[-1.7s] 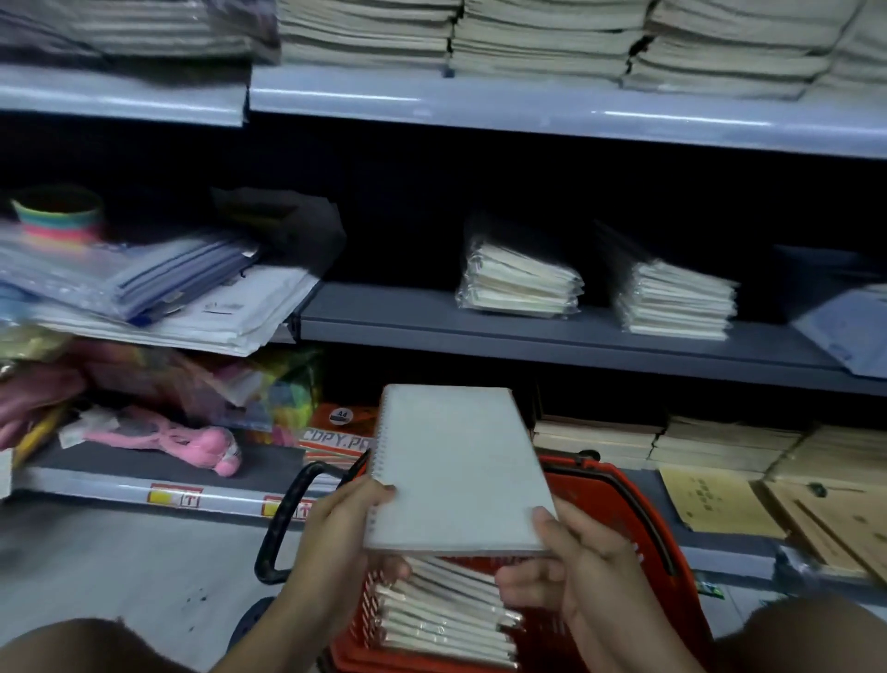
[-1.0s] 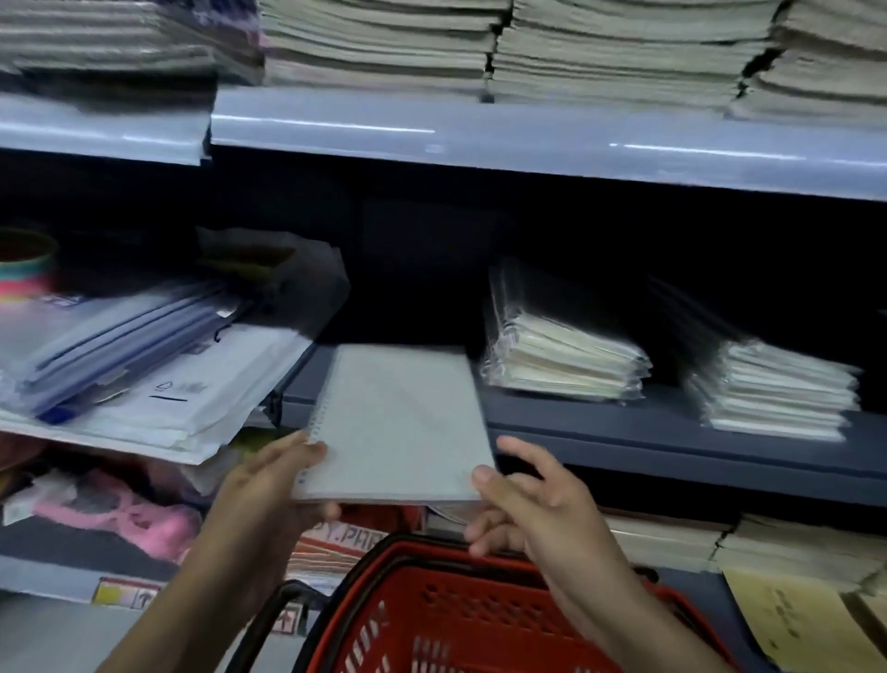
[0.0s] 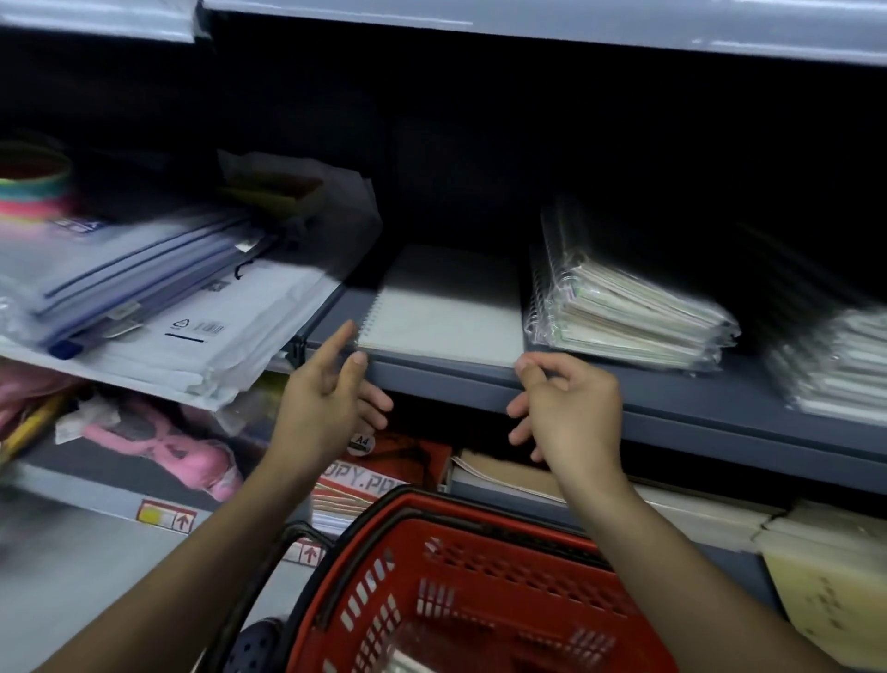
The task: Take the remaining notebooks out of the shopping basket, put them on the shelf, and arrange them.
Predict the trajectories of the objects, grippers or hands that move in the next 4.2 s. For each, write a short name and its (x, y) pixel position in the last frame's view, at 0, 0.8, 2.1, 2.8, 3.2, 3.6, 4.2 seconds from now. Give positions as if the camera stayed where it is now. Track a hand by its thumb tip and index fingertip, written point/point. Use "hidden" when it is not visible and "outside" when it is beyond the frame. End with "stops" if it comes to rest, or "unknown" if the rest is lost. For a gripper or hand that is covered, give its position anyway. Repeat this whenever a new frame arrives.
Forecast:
white spiral notebook: (446, 305) (451, 286) (451, 286) (451, 286) (451, 286) (451, 286) hidden
white spiral notebook: hidden outside outside (453, 462) (437, 427) (434, 407) (442, 312)
left hand: (361, 354)/(350, 318) (433, 651)/(420, 637) outside (340, 627)/(387, 526) (344, 491)/(377, 439) (333, 493)/(331, 419) (360, 349)/(341, 334)
right hand: (526, 357)/(515, 355) (488, 669)/outside outside (526, 634)/(529, 514) (498, 542)/(514, 459) (498, 592)/(515, 465) (516, 375)/(517, 376)

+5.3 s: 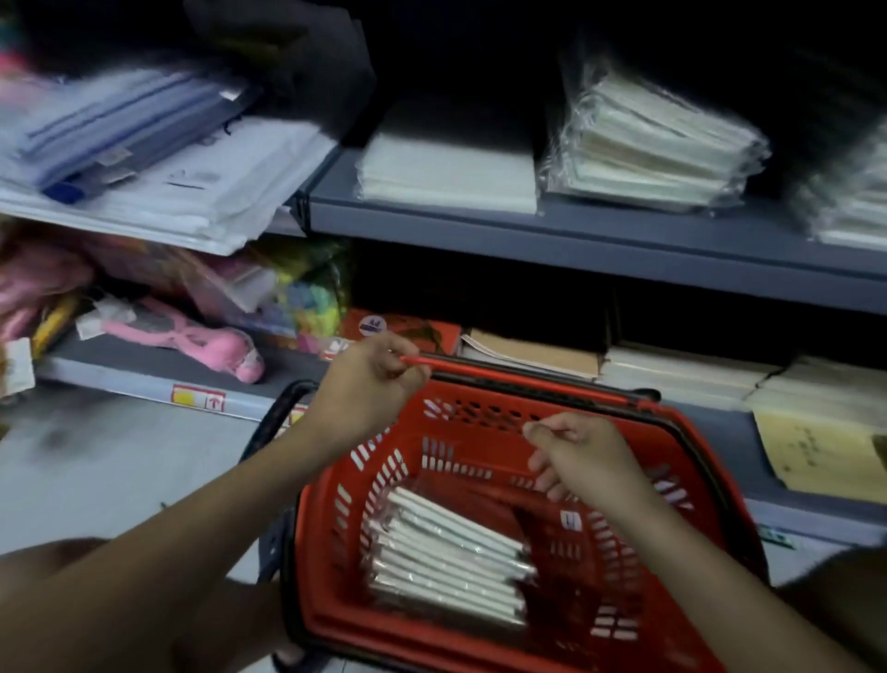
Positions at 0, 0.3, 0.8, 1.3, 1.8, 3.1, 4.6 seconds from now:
white spiral notebook: (464, 511) (464, 511) (471, 522) (514, 533) (468, 417) (436, 212) (457, 129)
white spiral notebook: hidden hidden hidden hidden (481, 617) hidden (463, 519)
left hand: (427, 365)/(416, 361) (431, 495)/(416, 496) (425, 508)/(425, 515) (436, 560)/(440, 563) (344, 483)/(391, 445) (352, 292)/(322, 245) (429, 487)/(409, 497)
right hand: (527, 423)/(525, 439) (498, 490)/(518, 523) (499, 536)/(505, 542) (573, 546)/(568, 530) (592, 510)/(593, 438) (521, 294)/(542, 267) (504, 538)/(514, 573)

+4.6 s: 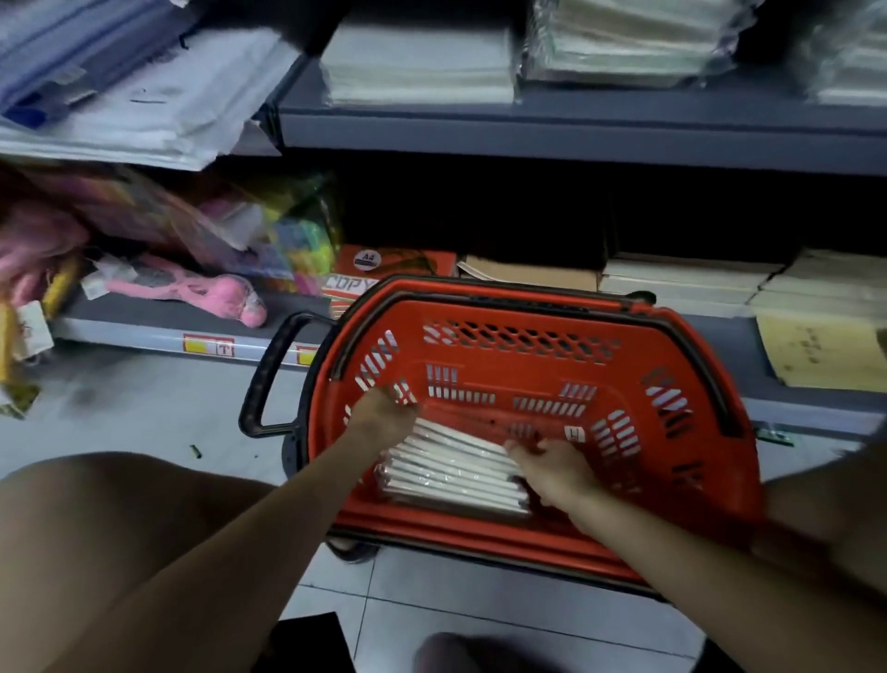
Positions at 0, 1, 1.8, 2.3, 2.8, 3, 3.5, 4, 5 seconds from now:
white spiral notebook: (464, 426) (458, 408) (408, 168) (414, 109) (414, 46) (417, 33) (415, 18) stops
left hand: (430, 401)/(414, 413) (389, 428)/(405, 406) (286, 293)/(297, 194) (298, 178)/(270, 124) (323, 62)/(305, 61) (331, 36)/(312, 35) (365, 213)/(356, 216) (431, 410)/(440, 407) (438, 439)/(456, 443)
right hand: (503, 437)/(514, 468) (538, 454)/(534, 444) (517, 277)/(539, 213) (483, 185)/(517, 144) (486, 57)/(511, 52) (480, 27)/(509, 36) (557, 248)/(553, 253) (516, 428)/(539, 454) (522, 471)/(528, 462)

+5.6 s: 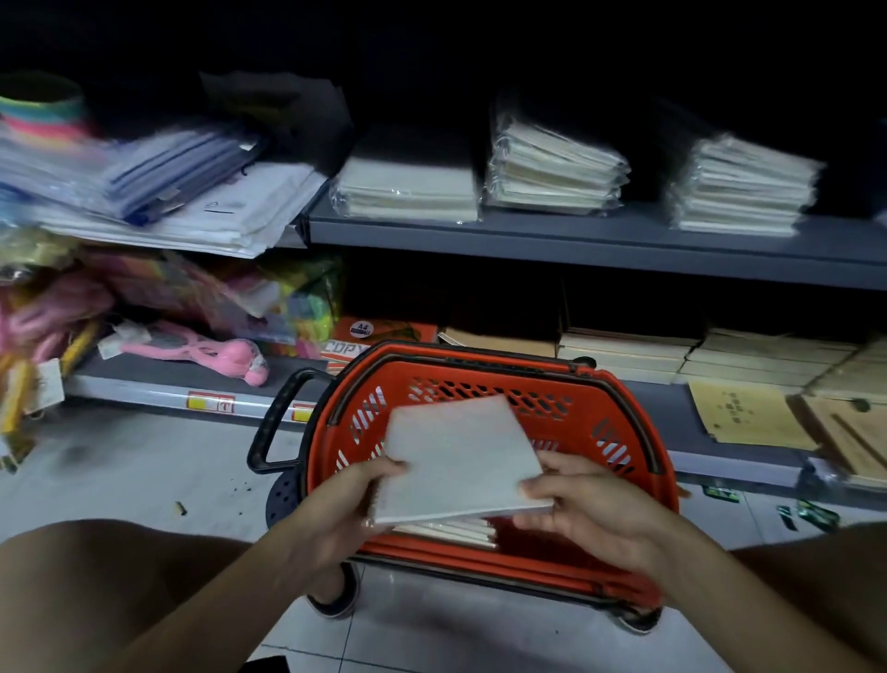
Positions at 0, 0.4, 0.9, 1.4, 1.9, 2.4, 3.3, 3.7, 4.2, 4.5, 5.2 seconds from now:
white spiral notebook: (457, 461) (451, 370) (451, 270) (402, 222) (402, 199) (403, 161) stops
white spiral notebook: hidden hidden (449, 480) (449, 480) (449, 480) (449, 480) (449, 480) (449, 480) (450, 484) (461, 476) (435, 387)
left hand: (410, 472)/(421, 465) (384, 413)/(408, 378) (374, 304)/(387, 273) (316, 236)/(328, 229) (331, 238)/(312, 215) (350, 181)/(334, 177) (411, 364)/(420, 369) (411, 458)/(401, 462) (409, 468)/(409, 467) (423, 483)/(418, 477) (372, 484)/(397, 429)
right hand: (516, 493)/(499, 464) (516, 446)/(504, 389) (511, 338)/(519, 292) (452, 249)/(462, 227) (456, 250)/(471, 229) (458, 183)/(476, 169) (490, 424)/(492, 439) (470, 467)/(482, 487) (473, 495)/(488, 494) (496, 483)/(501, 477) (502, 457)/(479, 407)

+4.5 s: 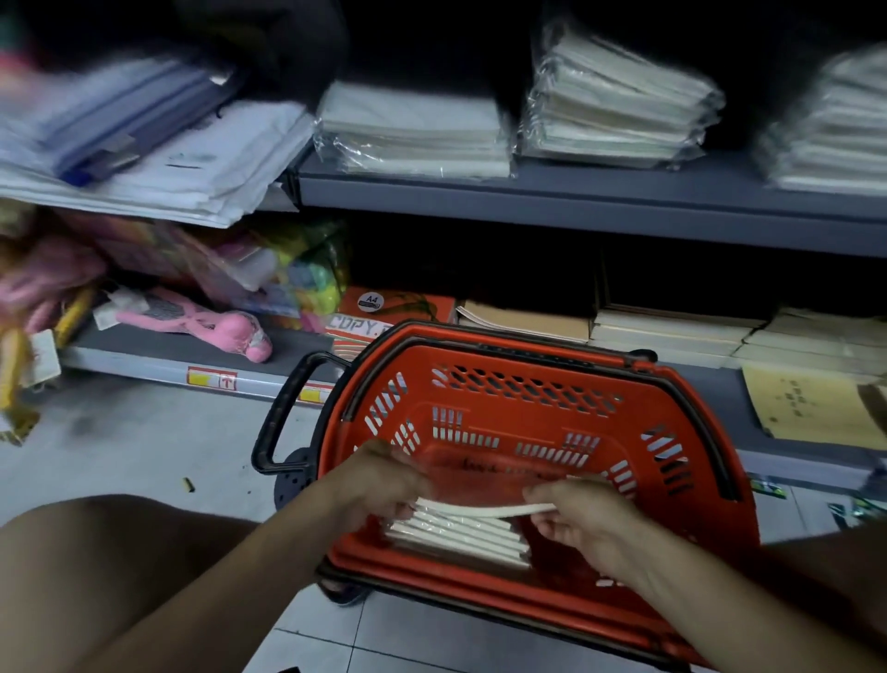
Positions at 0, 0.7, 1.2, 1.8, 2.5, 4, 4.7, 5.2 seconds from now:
white spiral notebook: (480, 488) (452, 409) (417, 301) (411, 159) (391, 113) (406, 87) stops
white spiral notebook: hidden hidden (461, 492) (461, 492) (461, 492) (461, 492) (467, 491) (464, 429)
left hand: (436, 497)/(430, 487) (367, 542)/(402, 462) (322, 442)/(320, 389) (298, 240)/(304, 221) (295, 155)/(270, 141) (439, 471)/(419, 463) (429, 470)/(421, 467) (377, 475)/(387, 415)
right hand: (521, 497)/(526, 489) (541, 516)/(509, 436) (516, 421)/(522, 348) (505, 245)/(497, 209) (475, 178)/(492, 167) (492, 482)/(504, 506) (505, 500)/(515, 498) (554, 503)/(525, 476)

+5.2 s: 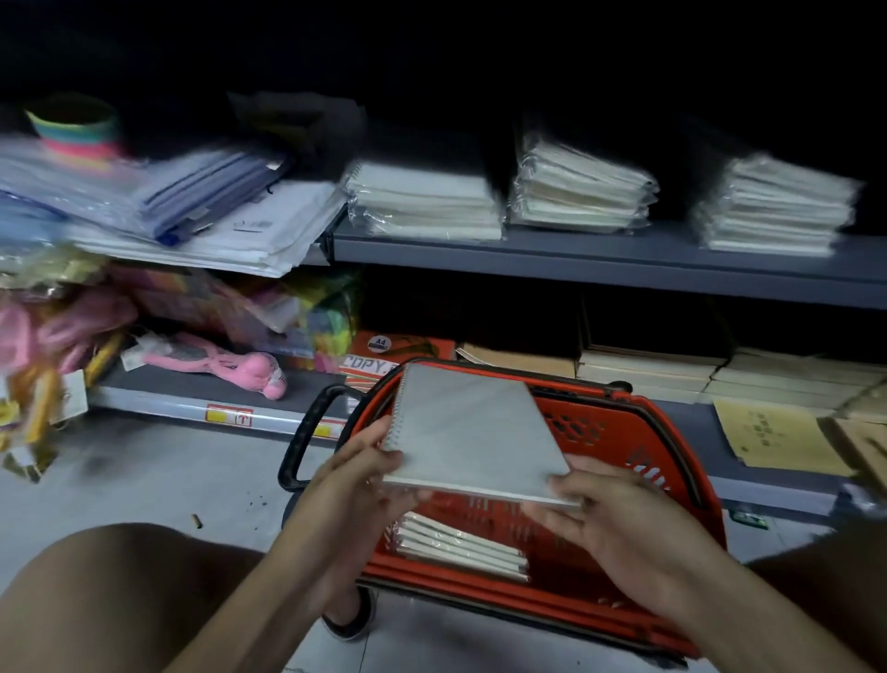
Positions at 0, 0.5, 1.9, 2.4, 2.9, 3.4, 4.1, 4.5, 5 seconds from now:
white spiral notebook: (471, 433) (449, 330) (413, 170) stops
white spiral notebook: (468, 522) (468, 522) (468, 522) (468, 522) (468, 522) (467, 516) (464, 505) (471, 485) (465, 378)
left hand: (405, 462)/(409, 422) (358, 421)/(362, 359) (343, 175)/(332, 171) (350, 174)/(328, 163) (414, 374)/(418, 365) (430, 497)/(424, 519) (421, 467)/(420, 461) (404, 502)/(419, 485) (368, 433)/(387, 391)
right hand: (545, 486)/(521, 468) (532, 418)/(539, 342) (477, 199)/(480, 194) (487, 199)/(498, 186) (526, 449)/(521, 458) (504, 515)/(518, 533) (497, 518)/(511, 528) (528, 519)/(524, 505) (551, 443)/(534, 406)

